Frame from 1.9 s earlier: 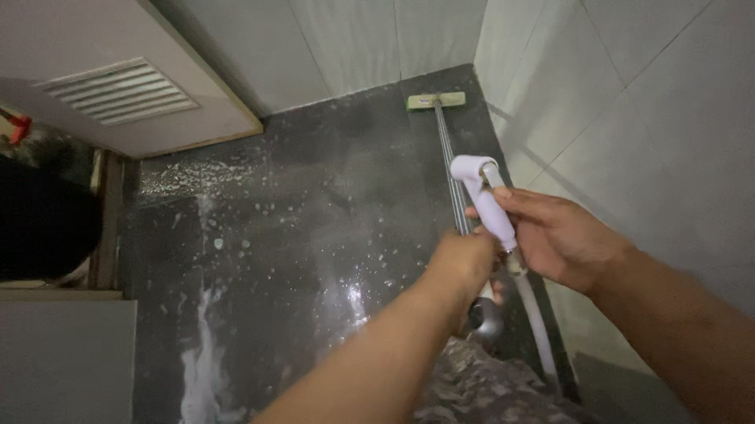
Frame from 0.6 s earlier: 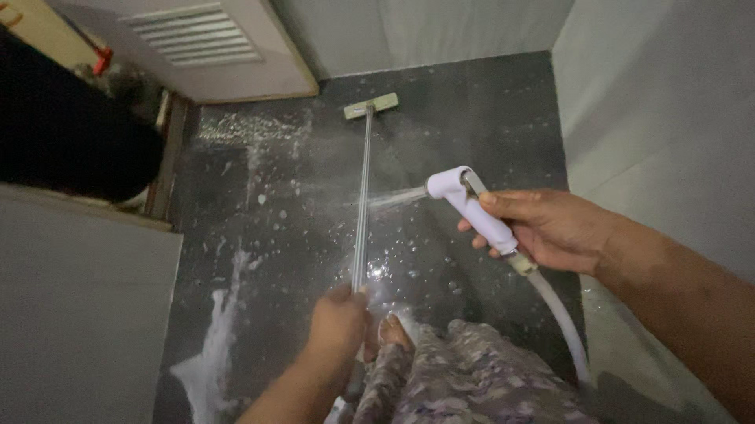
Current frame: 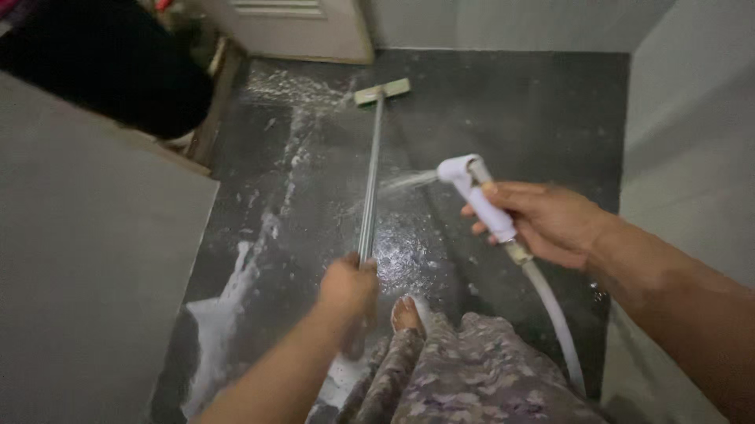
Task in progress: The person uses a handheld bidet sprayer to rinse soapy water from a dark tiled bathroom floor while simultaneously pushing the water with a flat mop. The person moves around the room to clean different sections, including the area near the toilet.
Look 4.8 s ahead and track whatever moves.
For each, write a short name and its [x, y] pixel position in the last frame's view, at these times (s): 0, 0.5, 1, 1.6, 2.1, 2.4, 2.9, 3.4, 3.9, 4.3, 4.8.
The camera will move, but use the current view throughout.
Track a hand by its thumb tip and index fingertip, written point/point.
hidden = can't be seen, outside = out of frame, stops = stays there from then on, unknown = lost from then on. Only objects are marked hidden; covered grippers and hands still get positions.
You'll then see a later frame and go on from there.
white bidet sprayer: [479, 198] [469, 180] [464, 178] [454, 177] [488, 171] [521, 171] [585, 159] [610, 123] [612, 129] [576, 150] [557, 145]
long-handled floor brush: [370, 206] [336, 249] [355, 193] [352, 205] [385, 214] [373, 221] [381, 227] [432, 224] [412, 215] [402, 218] [315, 186]
left hand: [372, 263]/[364, 262] [298, 380]/[289, 365] [352, 250]/[350, 260] [371, 264]/[362, 276] [427, 251]/[429, 267] [401, 257]/[409, 268] [407, 274]/[413, 280] [485, 258]/[491, 274] [463, 239]/[463, 243] [430, 233]/[443, 247] [325, 210]/[323, 218]
right hand: [493, 184]/[469, 192] [484, 167]/[463, 180] [475, 164]/[458, 178] [466, 166]/[448, 179] [502, 161]/[480, 167] [540, 163]/[514, 164] [614, 151]/[575, 146] [649, 116]/[603, 113] [647, 123]/[603, 118] [608, 139]/[570, 142] [584, 136]/[547, 136]

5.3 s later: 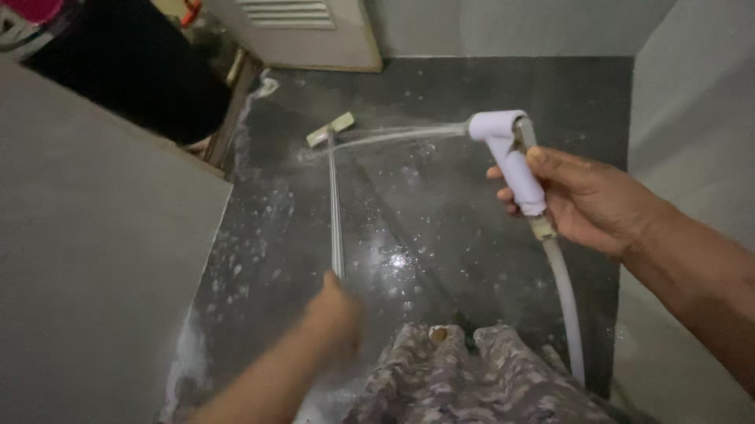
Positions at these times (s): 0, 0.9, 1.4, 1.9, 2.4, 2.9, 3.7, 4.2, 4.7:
white bidet sprayer: [510, 159] [525, 147] [568, 136] [574, 141] [540, 150] [533, 159] [629, 146] [534, 183] [528, 190]
long-handled floor brush: [336, 230] [300, 216] [335, 213] [352, 204] [255, 244] [322, 215] [392, 194] [484, 192] [511, 184]
left hand: [350, 328]/[335, 309] [324, 292]/[308, 273] [295, 283]/[294, 274] [305, 277]/[302, 251] [264, 309]/[263, 295] [280, 297]/[281, 285] [338, 266]/[337, 241] [483, 235]/[486, 255] [522, 231]/[533, 248]
right hand: [535, 149]/[501, 159] [549, 142]/[522, 139] [590, 127]/[561, 128] [598, 131]/[568, 133] [564, 140]/[532, 141] [558, 151]/[532, 150] [661, 146]/[634, 142] [558, 168]/[523, 175] [549, 176]/[518, 184]

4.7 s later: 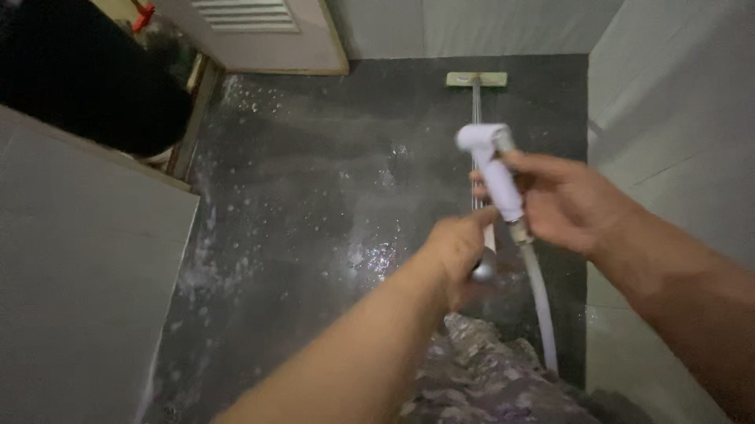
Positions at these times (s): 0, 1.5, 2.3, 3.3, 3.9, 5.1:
white bidet sprayer: [493, 170] [538, 160] [475, 177] [492, 161] [564, 144] [624, 136]
long-handled floor brush: [477, 165] [430, 177] [389, 190] [283, 218] [447, 183] [378, 135]
left hand: [490, 210]/[502, 226] [411, 221]/[415, 237] [358, 258]/[350, 249] [279, 291]/[273, 293] [382, 242]/[374, 246] [361, 197]/[358, 191]
right hand: [511, 154]/[484, 165] [559, 137]/[524, 151] [481, 164]/[457, 180] [502, 142]/[474, 161] [585, 137]/[550, 136] [651, 128]/[613, 132]

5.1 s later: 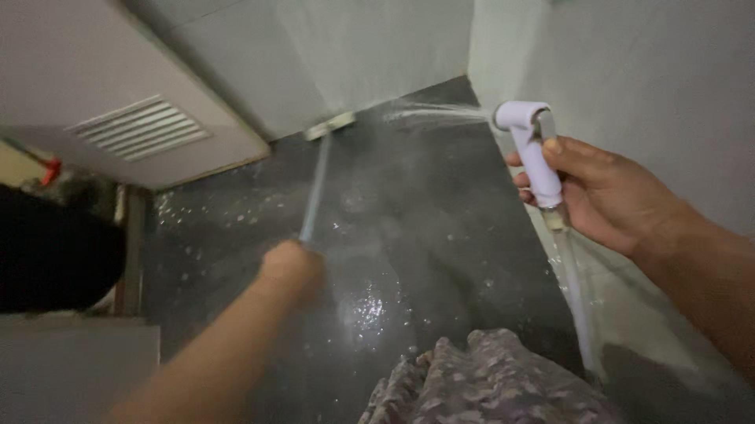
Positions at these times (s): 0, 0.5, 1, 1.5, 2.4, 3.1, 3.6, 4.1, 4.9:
white bidet sprayer: [532, 151] [536, 156] [539, 160] [543, 163] [512, 191] [476, 184] [475, 180] [464, 175] [487, 159]
long-handled floor brush: [314, 203] [341, 232] [315, 215] [311, 274] [365, 276] [375, 247] [360, 238] [322, 335] [259, 276]
left hand: [317, 269]/[311, 263] [281, 304]/[284, 297] [286, 287]/[285, 261] [190, 349]/[193, 335] [314, 413]/[309, 410] [367, 364]/[359, 364] [356, 338]/[349, 338] outside [279, 376]/[272, 358]
right hand: [552, 141]/[522, 148] [552, 149]/[533, 149] [560, 149]/[532, 156] [562, 155]/[542, 157] [531, 175]/[502, 194] [488, 165]/[463, 185] [491, 162]/[462, 179] [478, 158]/[450, 174] [505, 140]/[474, 153]

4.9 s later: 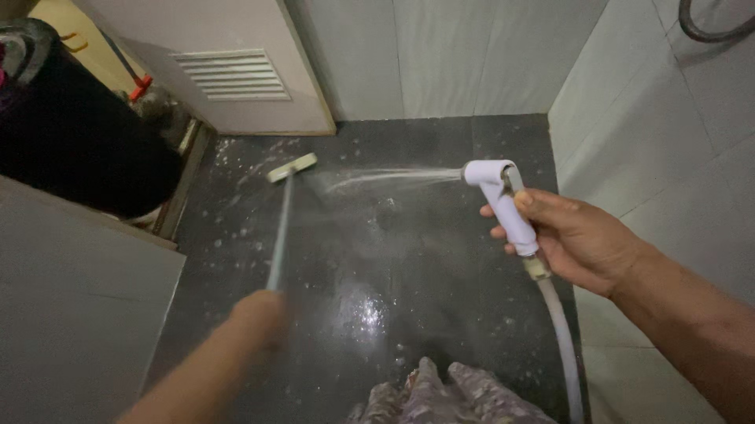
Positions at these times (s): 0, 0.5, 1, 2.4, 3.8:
white bidet sprayer: [503, 205] [536, 200] [558, 212] [581, 204] [632, 203]
long-handled floor brush: [278, 250] [433, 242] [385, 222] [367, 236] [443, 239]
left hand: [268, 341]/[269, 324] [377, 316]/[380, 309] [370, 306]/[364, 306] [349, 309]/[342, 304] [394, 289]/[378, 302]
right hand: [521, 192]/[494, 196] [558, 190]/[531, 192] [587, 202]/[550, 206] [610, 194]/[572, 197] [655, 199]/[629, 195]

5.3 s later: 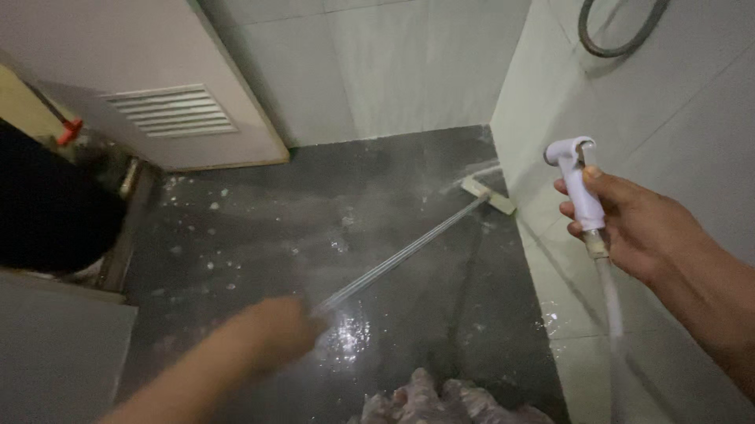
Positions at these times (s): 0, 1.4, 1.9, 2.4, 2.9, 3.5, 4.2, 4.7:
white bidet sprayer: [576, 181] [531, 213] [496, 207] [498, 199] [475, 225] [463, 228] [477, 237] [468, 228]
long-handled floor brush: [383, 267] [328, 318] [310, 339] [273, 313] [390, 263] [392, 245] [355, 247] [356, 287]
left hand: [330, 317]/[301, 333] outside outside/[359, 417] [314, 410]/[306, 396] [477, 272]/[480, 278] [471, 242]/[482, 250] [375, 245]/[400, 256] [374, 301]/[388, 316]
right hand: [593, 175]/[581, 176] [546, 201]/[520, 211] [516, 195]/[487, 202] [521, 186]/[484, 189] [511, 170]/[455, 203] [567, 153]/[472, 193] [490, 212]/[456, 228] [482, 207]/[455, 228]

